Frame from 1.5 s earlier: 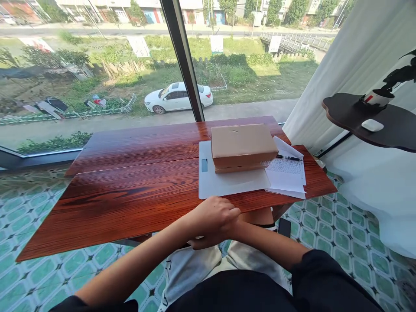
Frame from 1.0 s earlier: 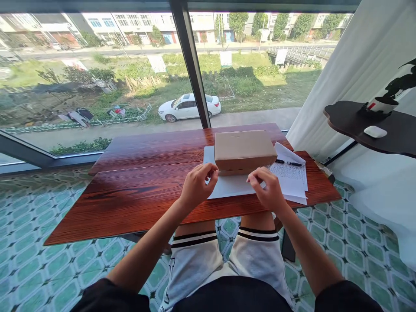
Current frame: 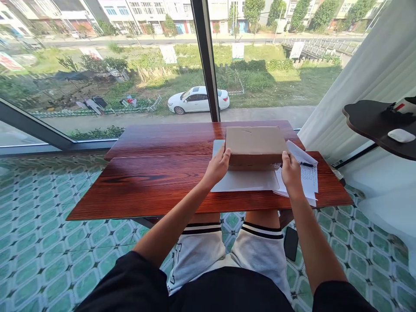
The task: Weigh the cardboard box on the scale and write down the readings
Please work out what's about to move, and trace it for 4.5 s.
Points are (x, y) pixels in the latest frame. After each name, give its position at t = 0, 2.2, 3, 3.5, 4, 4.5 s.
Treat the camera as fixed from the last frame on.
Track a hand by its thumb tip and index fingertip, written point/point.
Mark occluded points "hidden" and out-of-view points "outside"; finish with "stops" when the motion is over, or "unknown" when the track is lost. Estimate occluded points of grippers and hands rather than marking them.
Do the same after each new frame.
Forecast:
brown cardboard box: (255, 147) (181, 154) (180, 159) stops
left hand: (228, 149)/(227, 141) (140, 162)/(147, 152) (142, 166)/(143, 161) (154, 178)/(145, 160) (217, 179)/(227, 174) (264, 200)/(269, 197)
right hand: (285, 152)/(278, 154) (203, 154)/(200, 161) (202, 161)/(200, 157) (229, 162)/(224, 162) (285, 151)/(280, 152) (308, 158)/(305, 159)

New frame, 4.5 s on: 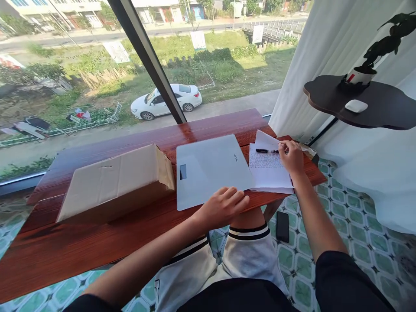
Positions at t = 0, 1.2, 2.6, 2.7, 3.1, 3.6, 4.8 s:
black pen: (268, 152) (273, 157) (305, 161) (307, 160) stops
left hand: (241, 204)/(246, 200) (285, 203)/(292, 198) (284, 200)/(294, 189) (285, 201)/(294, 185) (284, 202)/(289, 188) stops
right hand: (280, 145)/(278, 146) (289, 148)/(290, 154) (295, 152)/(297, 153) (295, 154)/(296, 157) (287, 161)/(296, 167) (288, 158)/(292, 166) (289, 158)/(292, 167)

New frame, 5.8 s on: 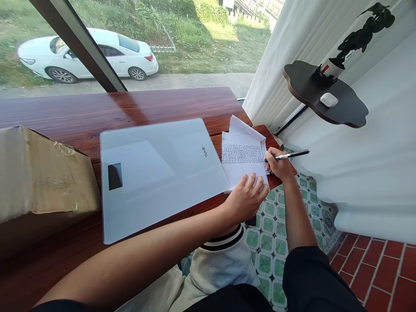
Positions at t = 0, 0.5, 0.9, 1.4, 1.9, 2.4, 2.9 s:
black pen: (287, 156) (288, 156) (294, 155) (273, 158) (251, 143) (250, 148) (250, 147)
left hand: (259, 200)/(263, 185) (258, 200)/(264, 185) (258, 199)/(264, 185) (260, 199)/(268, 187) (262, 198)/(267, 187) (262, 200)/(271, 192) (262, 205)/(272, 201)
right hand: (265, 152)/(267, 161) (265, 153)/(268, 162) (272, 147)/(272, 156) (265, 149)/(268, 141) (265, 149)/(263, 140) (262, 150)/(261, 143) (261, 150)/(261, 146)

